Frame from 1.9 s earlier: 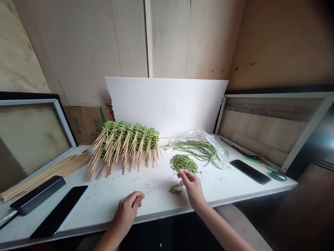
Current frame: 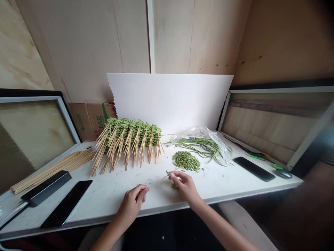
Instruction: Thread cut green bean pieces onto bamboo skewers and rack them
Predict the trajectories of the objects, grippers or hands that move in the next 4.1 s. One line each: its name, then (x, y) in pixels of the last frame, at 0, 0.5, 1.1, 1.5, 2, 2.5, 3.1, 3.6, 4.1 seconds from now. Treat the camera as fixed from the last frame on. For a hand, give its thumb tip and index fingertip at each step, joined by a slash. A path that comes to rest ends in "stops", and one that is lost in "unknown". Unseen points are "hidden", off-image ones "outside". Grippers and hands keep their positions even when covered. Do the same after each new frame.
cut green bean piece: hidden (178, 182) (182, 167) stops
right hand: (173, 173)/(170, 177) (178, 180)/(176, 180) (184, 165)/(181, 166) (186, 164)/(182, 165) (185, 164)/(181, 165) (184, 165)/(181, 166) (183, 165)/(180, 167) stops

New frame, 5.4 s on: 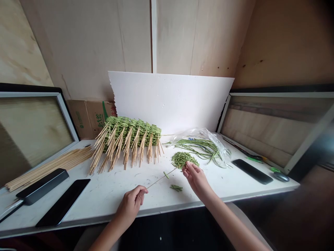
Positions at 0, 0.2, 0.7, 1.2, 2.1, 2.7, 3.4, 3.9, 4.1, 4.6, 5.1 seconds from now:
cut green bean piece: (184, 165) (184, 165) (181, 167) (180, 168) (169, 178) (169, 177) (167, 172) stops
cut green bean piece: hidden hidden hidden hidden hidden hidden hidden hidden hidden (176, 177) (181, 165)
right hand: (188, 163)/(186, 166) (187, 164)/(186, 162) (186, 165)/(182, 165) (184, 167)/(181, 167) (172, 179)/(171, 180) (171, 178)/(170, 178) (175, 176)/(171, 174) (176, 185)/(176, 187) (176, 181)/(176, 182) (177, 176)/(173, 175) (181, 166)/(178, 165)

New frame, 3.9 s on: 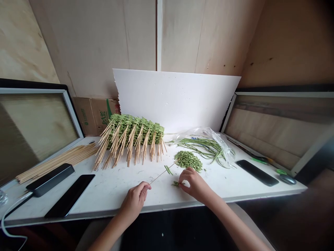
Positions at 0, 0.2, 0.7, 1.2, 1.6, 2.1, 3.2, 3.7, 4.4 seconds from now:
cut green bean piece: hidden hidden (179, 175) (185, 164) (189, 164) (187, 164) (182, 164) stops
right hand: (179, 183)/(179, 185) (179, 179)/(179, 181) (180, 175)/(176, 174) (185, 165)/(182, 163) (191, 161)/(188, 164) (192, 161)/(187, 161) (188, 162)/(183, 162) (189, 162)/(185, 163) (187, 165)/(186, 161)

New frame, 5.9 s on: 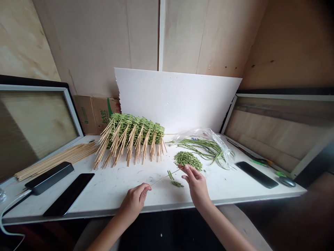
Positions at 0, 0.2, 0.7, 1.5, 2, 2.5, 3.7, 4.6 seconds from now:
cut green bean piece: (181, 167) (180, 167) (179, 168) (175, 172) (173, 174) (170, 169) (173, 174) (173, 174)
right hand: (186, 167)/(183, 166) (185, 167)/(182, 166) (185, 167)/(181, 166) (180, 171)/(177, 171) (174, 176)/(172, 174) (176, 177)/(173, 174) (189, 166)/(185, 165) (189, 168)/(187, 165)

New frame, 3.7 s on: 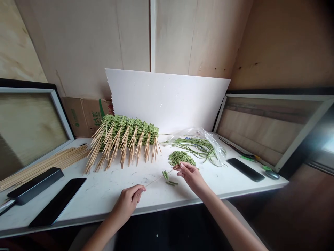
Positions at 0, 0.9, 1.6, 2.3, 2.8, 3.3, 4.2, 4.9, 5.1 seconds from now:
cut green bean piece: (177, 167) (177, 166) (177, 167) (177, 166) (179, 166) (174, 168) (168, 175) (166, 169) (166, 169)
right hand: (182, 165)/(178, 164) (181, 167)/(180, 164) (181, 167)/(180, 164) (181, 166)/(179, 164) (180, 168)/(181, 173) (178, 168)/(177, 169) (171, 176)/(171, 176) (172, 183)/(171, 180) (172, 184)/(171, 183)

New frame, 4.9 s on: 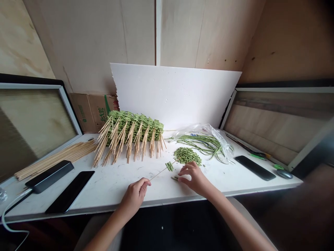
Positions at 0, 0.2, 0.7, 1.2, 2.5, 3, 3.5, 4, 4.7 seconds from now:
cut green bean piece: (177, 177) (178, 178) (182, 166) (185, 163) (182, 164) (182, 164) (184, 163) (183, 165) (182, 167)
right hand: (178, 179)/(177, 176) (178, 180)/(177, 180) (182, 168)/(181, 168) (188, 162)/(186, 161) (185, 165)/(183, 164) (185, 165)/(183, 165) (186, 162)/(184, 164) (183, 165)/(182, 166) (182, 166)/(181, 167)

